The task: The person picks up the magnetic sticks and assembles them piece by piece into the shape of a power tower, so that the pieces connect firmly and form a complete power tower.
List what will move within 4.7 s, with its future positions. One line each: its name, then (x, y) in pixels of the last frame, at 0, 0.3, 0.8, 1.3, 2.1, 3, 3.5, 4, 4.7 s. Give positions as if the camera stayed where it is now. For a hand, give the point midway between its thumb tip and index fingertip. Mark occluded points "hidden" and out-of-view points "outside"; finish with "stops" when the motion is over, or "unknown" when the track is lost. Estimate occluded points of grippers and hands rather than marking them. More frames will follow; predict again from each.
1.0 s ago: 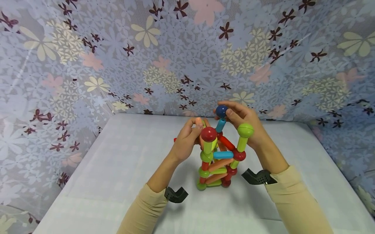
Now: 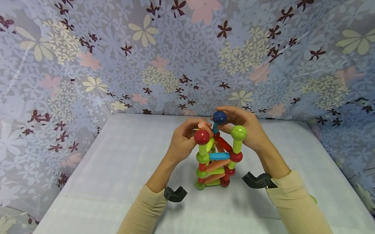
long orange magnetic stick: (204, 127) (209, 133) (212, 135) hidden hidden hidden hidden hidden hidden
left hand: (210, 128) (213, 133) (212, 137) (206, 128) (218, 138) (217, 146) stops
right hand: (223, 119) (221, 116) (220, 123) (228, 128) (229, 134) (229, 132) unknown

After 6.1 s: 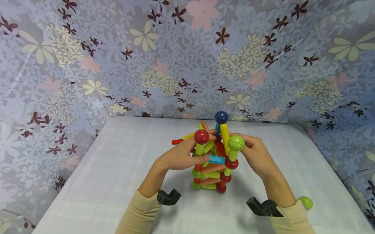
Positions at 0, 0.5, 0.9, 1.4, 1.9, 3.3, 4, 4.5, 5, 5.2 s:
magnetic stick-and-ball tower: (214, 164) (214, 166) (214, 164) (205, 160) (204, 158) (205, 158) (205, 158) (205, 155) stops
dark blue magnetic ball: (221, 117) (224, 118) (219, 117) (196, 116) (191, 127) (191, 126) (191, 126) (192, 129) (194, 131) (194, 132)
long orange magnetic stick: hidden (212, 138) (210, 137) (195, 138) (206, 144) (207, 144) (206, 143) (209, 141) stops
long yellow magnetic stick: (226, 138) (227, 139) (224, 138) (210, 130) (204, 131) (204, 131) (204, 131) (201, 129) hidden hidden
long orange magnetic stick: hidden hidden hidden hidden hidden (223, 129) (218, 130) (213, 127) stops
left hand: (217, 148) (218, 150) (213, 150) (194, 132) (201, 142) (202, 147) (202, 147) (200, 150) (192, 140) (192, 132)
right hand: (233, 139) (236, 158) (227, 158) (224, 152) (220, 147) (227, 142) (229, 152) (226, 152) stops

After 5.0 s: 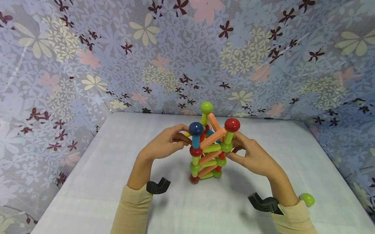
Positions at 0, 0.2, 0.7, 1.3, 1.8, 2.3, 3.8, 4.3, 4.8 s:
magnetic stick-and-ball tower: (209, 153) (210, 153) (207, 153) (207, 154) (207, 154) (207, 154) (199, 153) stops
dark blue magnetic ball: (196, 129) (197, 129) (194, 129) (192, 129) (192, 129) (192, 129) (190, 139) (187, 136) (187, 136)
long orange magnetic stick: (213, 138) (214, 138) (211, 140) (209, 141) (209, 141) (209, 141) (205, 141) stops
long orange magnetic stick: (214, 124) (215, 124) (215, 125) (216, 127) (216, 127) (216, 127) (201, 126) (198, 125) (198, 125)
short red magnetic stick: hidden hidden (180, 139) (180, 122) (201, 118) (202, 118) (189, 124) (187, 122) (187, 122)
left hand: (194, 138) (194, 129) (185, 138) (187, 117) (204, 112) (203, 116) (193, 127) stops
right hand: (229, 146) (229, 147) (224, 156) (223, 159) (222, 159) (222, 159) (216, 140) stops

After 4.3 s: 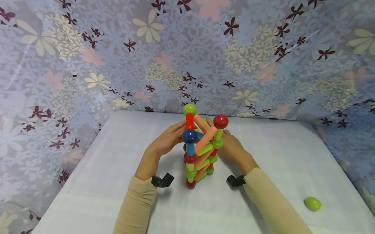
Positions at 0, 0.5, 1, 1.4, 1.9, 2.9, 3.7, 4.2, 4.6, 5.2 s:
magnetic stick-and-ball tower: (201, 152) (201, 153) (201, 153) (201, 152) (196, 151) (190, 152) (193, 153) stops
dark blue magnetic ball: (190, 136) (190, 136) (190, 136) (190, 136) (190, 137) (205, 137) (208, 141) stops
long orange magnetic stick: (206, 139) (206, 139) (206, 139) (206, 139) (203, 137) (201, 124) (209, 127) (209, 127) (209, 127) hidden
short red magnetic stick: (190, 122) (190, 122) (190, 122) (190, 122) (184, 123) (187, 130) (192, 130) stops
short red magnetic stick: hidden hidden (217, 101) (204, 116) (198, 115) (186, 117) (195, 117) stops
short lime green magnetic stick: hidden hidden hidden hidden hidden hidden hidden hidden (229, 137) (210, 127)
left hand: (195, 126) (195, 126) (195, 123) (195, 124) (188, 128) (190, 141) (195, 141) stops
right hand: (217, 138) (216, 139) (221, 102) (207, 115) (211, 137) (207, 136) (221, 136) (238, 140) (233, 131) (218, 123)

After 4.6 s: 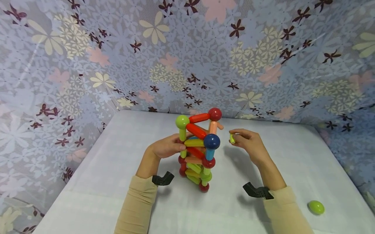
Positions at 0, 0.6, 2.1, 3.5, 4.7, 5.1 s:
magnetic stick-and-ball tower: (197, 154) (198, 154) (203, 154) (206, 157) stops
dark blue magnetic ball: (212, 141) (212, 141) (213, 143) (218, 147) stops
long yellow magnetic stick: (195, 143) (195, 143) (198, 141) stops
short red magnetic stick: (196, 131) (196, 131) (202, 130) (206, 133) stops
short red magnetic stick: (199, 118) (199, 118) (208, 119) (214, 122) stops
short lime green magnetic stick: (232, 138) (215, 128) (219, 130) (225, 134) stops
left hand: (198, 143) (198, 141) (201, 141) (200, 139) (208, 110) (208, 109)
right hand: (236, 133) (223, 124) (222, 145) (229, 112) (227, 110) (228, 109)

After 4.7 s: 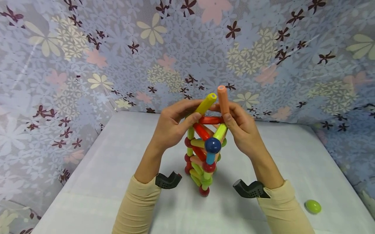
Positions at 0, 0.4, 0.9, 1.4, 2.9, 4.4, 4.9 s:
lime green magnetic ball: (313, 207) (313, 207) (313, 207) (313, 207) (313, 207) (303, 193) (252, 91)
left hand: (205, 110) (205, 109) (207, 116) (205, 117) (204, 116) (231, 98) (230, 100)
right hand: (224, 110) (225, 109) (222, 133) unknown

